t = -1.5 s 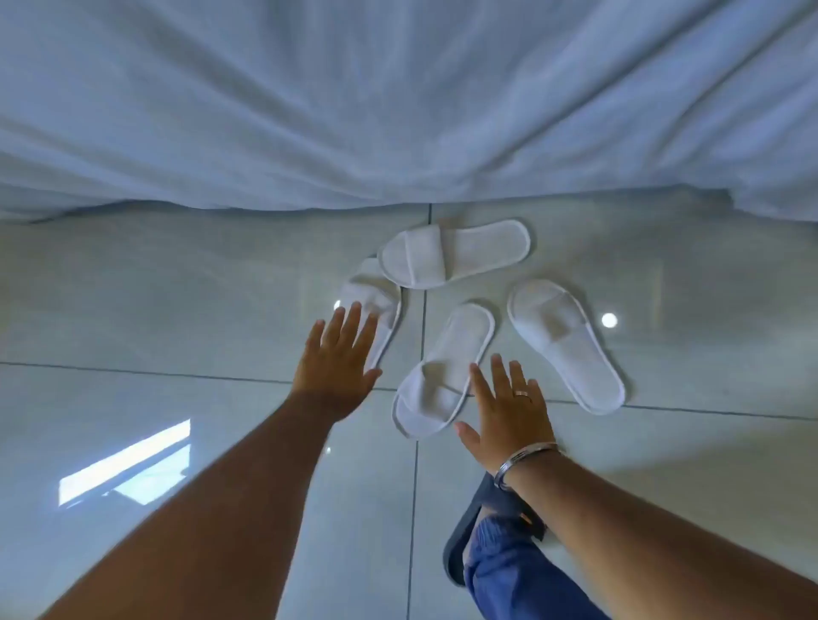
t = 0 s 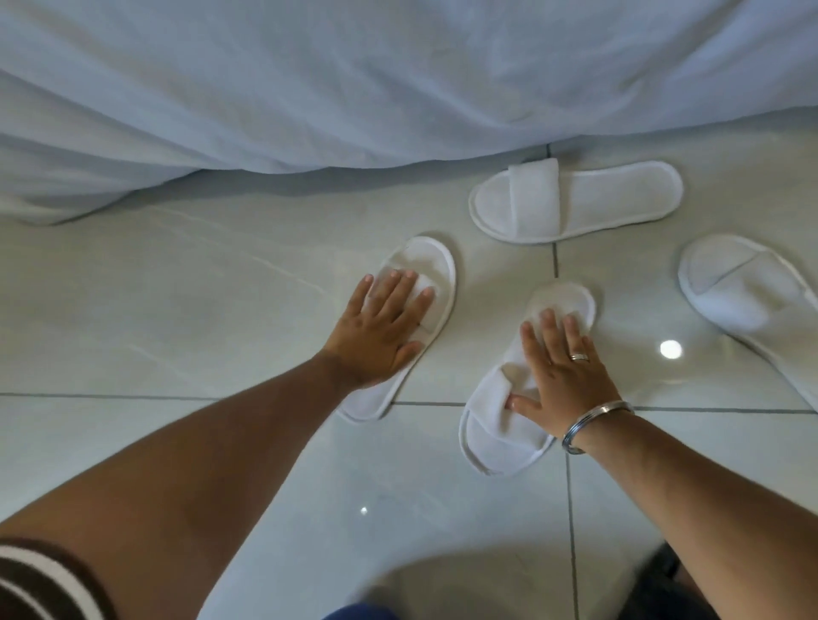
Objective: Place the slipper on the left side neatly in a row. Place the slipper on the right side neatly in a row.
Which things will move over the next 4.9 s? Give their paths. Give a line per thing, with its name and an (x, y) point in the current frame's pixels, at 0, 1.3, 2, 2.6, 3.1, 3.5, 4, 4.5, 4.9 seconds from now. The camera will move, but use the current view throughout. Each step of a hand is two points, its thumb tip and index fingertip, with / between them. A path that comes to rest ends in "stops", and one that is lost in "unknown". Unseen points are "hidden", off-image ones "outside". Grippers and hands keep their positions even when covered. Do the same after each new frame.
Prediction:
white slipper: (399, 326) (353, 349) (319, 313) (308, 308) (309, 306) (308, 316) (295, 295) stops
white slipper: (527, 377) (481, 377) (395, 306) (371, 298) (373, 313) (373, 313) (376, 307) stops
white slipper: (764, 313) (764, 313) (764, 313) (764, 313) (764, 313) (764, 313) (764, 313) (767, 309) outside
left hand: (420, 346)/(415, 291) (360, 417)/(351, 337) (322, 379)/(303, 306) (309, 373)/(288, 304) (308, 372)/(290, 304) (309, 383)/(290, 314) (503, 285)/(470, 229) (730, 285)/(732, 246) (758, 353)/(758, 317)
right hand: (505, 400)/(528, 323) (468, 405)/(468, 329) (383, 368)/(377, 308) (356, 362)/(350, 306) (353, 377)/(350, 320) (353, 377)/(350, 318) (668, 351)/(681, 275) outside outside

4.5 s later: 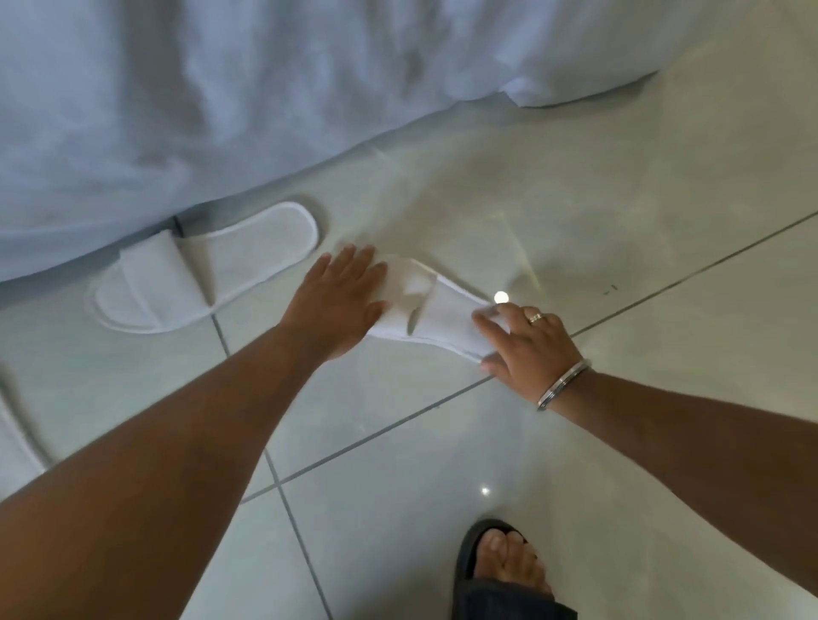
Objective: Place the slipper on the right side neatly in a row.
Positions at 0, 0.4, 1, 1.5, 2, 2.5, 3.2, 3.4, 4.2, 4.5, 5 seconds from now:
white slipper: (424, 306) (468, 279) (460, 283) (434, 318) (434, 318) (434, 318) (371, 293) (375, 297) (453, 300) (452, 289) (449, 285)
white slipper: (204, 270) (204, 270) (204, 270) (204, 270) (300, 201) (459, 168) (488, 180) (483, 251) (521, 278) (508, 262) (511, 267)
left hand: (378, 301)/(375, 262) (409, 359)/(413, 319) (381, 328)/(377, 288) (234, 314)/(193, 268) (266, 269)/(246, 234) (439, 231)/(427, 190) (406, 353)/(377, 277) (414, 368)/(384, 282) (487, 376)/(464, 283) (488, 363)/(461, 273) (487, 358)/(459, 269)
right hand: (497, 373)/(489, 326) (493, 286)/(499, 253) (469, 310)/(458, 266) (346, 276)/(330, 226) (359, 185)/(357, 153) (475, 184)/(480, 150) (459, 241)/(476, 184) (517, 323)/(488, 268) (525, 348)/(519, 287) (513, 343)/(511, 268) (513, 324)/(516, 276)

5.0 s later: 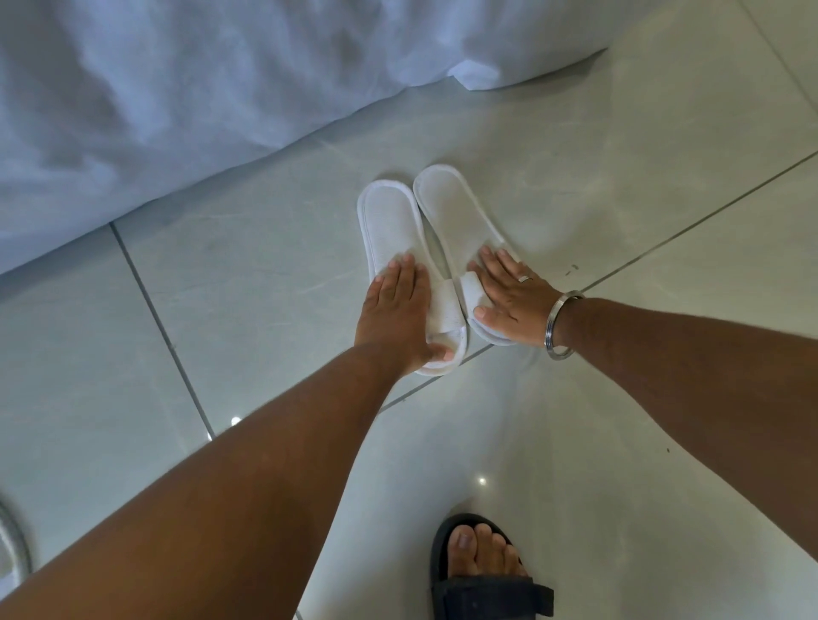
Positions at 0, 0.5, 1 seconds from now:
white slipper: (409, 276) (408, 280) (391, 288)
white slipper: (469, 253) (469, 253) (448, 252)
left hand: (451, 347)/(416, 259) (456, 347)/(416, 263) (408, 359)/(364, 279)
right hand: (475, 311)/(477, 263) (481, 308)/(477, 264) (436, 345)/(423, 274)

